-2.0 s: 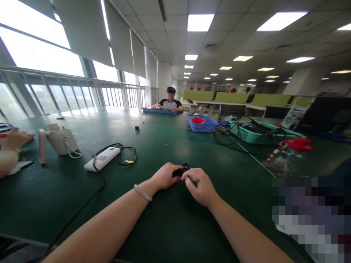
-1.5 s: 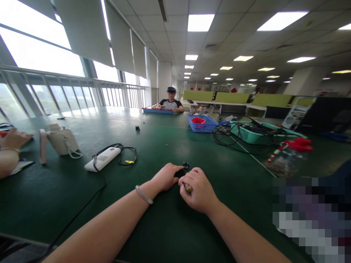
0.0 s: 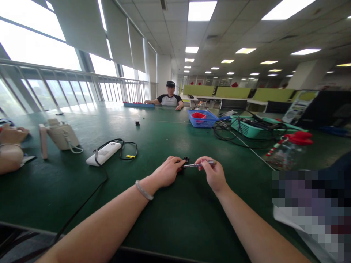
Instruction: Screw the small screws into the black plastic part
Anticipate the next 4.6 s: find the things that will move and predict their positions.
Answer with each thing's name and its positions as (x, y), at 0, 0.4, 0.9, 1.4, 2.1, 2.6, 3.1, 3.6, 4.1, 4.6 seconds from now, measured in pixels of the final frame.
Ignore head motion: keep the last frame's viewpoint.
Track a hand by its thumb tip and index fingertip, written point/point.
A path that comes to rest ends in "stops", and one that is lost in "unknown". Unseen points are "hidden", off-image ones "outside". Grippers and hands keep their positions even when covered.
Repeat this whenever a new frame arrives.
small metal screwdriver: (200, 164) (199, 159) (197, 162) (206, 162) stops
black plastic housing: (180, 167) (179, 170) (179, 170) (181, 171) (172, 193) (140, 206) (140, 205) (129, 208) stops
small black insert: (186, 159) (186, 159) (186, 159) (184, 169) hidden hidden hidden (120, 189) (118, 194) hidden
left hand: (180, 168)/(187, 161) (169, 162)/(175, 157) (175, 163)/(176, 160) (183, 174)/(187, 165) (175, 196)/(179, 194) (134, 208)/(148, 197) (142, 207)/(147, 196) (121, 190)/(125, 181) (119, 194)/(123, 181) (121, 202)/(133, 195)
right hand: (201, 159)/(195, 164) (200, 159)/(196, 157) (196, 162)/(192, 160) (209, 156)/(203, 160) stops

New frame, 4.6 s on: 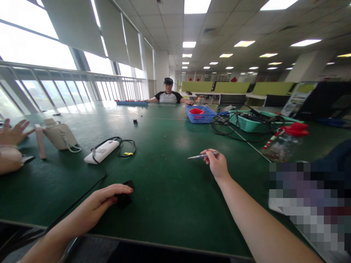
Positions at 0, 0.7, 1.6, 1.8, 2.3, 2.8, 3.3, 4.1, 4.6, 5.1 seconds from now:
small metal screwdriver: (203, 156) (203, 155) (203, 155) (203, 156) (203, 156) (202, 156) (200, 153) (192, 164) (185, 173) (187, 169)
black plastic housing: (124, 200) (124, 200) (125, 202) (127, 204) (125, 199) (143, 198) (179, 159) (176, 158) stops
flat black plastic cover: (129, 185) (128, 186) (127, 197) (130, 198) hidden hidden hidden hidden hidden hidden
left hand: (119, 197)/(130, 190) (125, 193)/(129, 181) (129, 205)/(129, 187) (131, 206)/(130, 189) (127, 204)/(126, 188) (140, 201)/(145, 191) (178, 161)/(182, 155) (179, 162)/(179, 155) stops
right hand: (206, 150)/(201, 154) (206, 150)/(201, 154) (205, 151)/(201, 154) (205, 150)/(201, 154) (206, 150)/(201, 155) (205, 151)/(200, 157) (199, 152)/(196, 154) (190, 160)/(188, 165) (180, 170)/(181, 175) (182, 167)/(183, 172)

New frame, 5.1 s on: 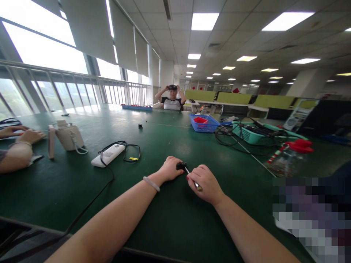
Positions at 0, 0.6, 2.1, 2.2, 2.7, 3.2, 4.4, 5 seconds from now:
small metal screwdriver: (193, 180) (193, 177) (203, 168) (203, 168) (202, 168) (200, 170) (197, 170) (198, 168)
right hand: (189, 177)/(189, 182) (189, 175)/(189, 179) (200, 164)/(196, 169) (200, 164)/(196, 168) (199, 164)/(196, 167) (196, 166)/(193, 170) (195, 169)/(195, 170) (196, 167)/(196, 163)

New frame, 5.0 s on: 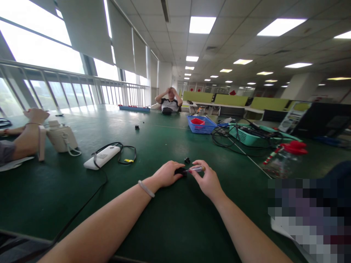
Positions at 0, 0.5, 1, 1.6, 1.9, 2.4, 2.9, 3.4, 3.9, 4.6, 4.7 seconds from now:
small metal screwdriver: (194, 169) (204, 162) (202, 165) (199, 165) (197, 167) (202, 167) (200, 170) stops
black plastic housing: (180, 172) (179, 172) (179, 172) (180, 172) (176, 169) (182, 174) (160, 214) (131, 223) stops
small black insert: (187, 161) (187, 161) (187, 161) (187, 161) (185, 163) (178, 182) (166, 212) (129, 196) hidden hidden hidden
left hand: (182, 175)/(185, 166) (173, 166)/(180, 160) (171, 169)/(177, 165) (185, 176)/(185, 165) (178, 172)/(179, 167) (186, 179)/(187, 170) (164, 215)/(170, 208) (127, 199)/(132, 189) (117, 211)/(129, 203) (119, 213)/(137, 209) (120, 215)/(138, 212)
right hand: (191, 169)/(192, 165) (204, 162)/(203, 161) (201, 167)/(198, 165) (198, 166)/(194, 163) (196, 168)/(193, 164) (206, 161)/(204, 162) (204, 162)/(202, 163) (202, 163)/(200, 164) stops

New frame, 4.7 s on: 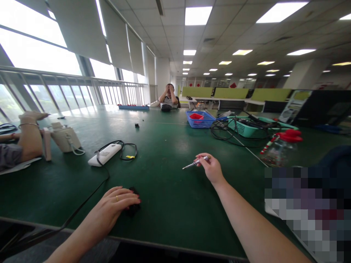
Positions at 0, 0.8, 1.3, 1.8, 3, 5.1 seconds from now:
small metal screwdriver: (196, 163) (196, 163) (196, 163) (197, 159) (192, 174) (194, 175)
black plastic housing: (133, 209) (133, 209) (135, 208) (173, 176) (179, 166) (181, 168)
left hand: (125, 204)/(140, 202) (131, 207)/(131, 191) (139, 210)/(139, 192) (168, 178)/(177, 161) (180, 169)/(184, 159) unknown
right hand: (198, 155)/(196, 157) (198, 156)/(197, 157) (198, 156)/(197, 157) (197, 156)/(195, 154) (185, 170)/(187, 174) unknown

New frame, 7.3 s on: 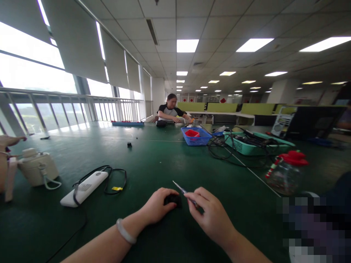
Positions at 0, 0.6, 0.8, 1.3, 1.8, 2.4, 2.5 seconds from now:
small metal screwdriver: (188, 195) (197, 192) (192, 191) (189, 203) (186, 203) (182, 220) (183, 222)
right hand: (191, 200)/(183, 196) (196, 194)/(193, 195) (195, 193)/(191, 193) (189, 203)/(190, 204) (185, 205)/(187, 206) (178, 220)/(180, 224) (179, 222)/(179, 226)

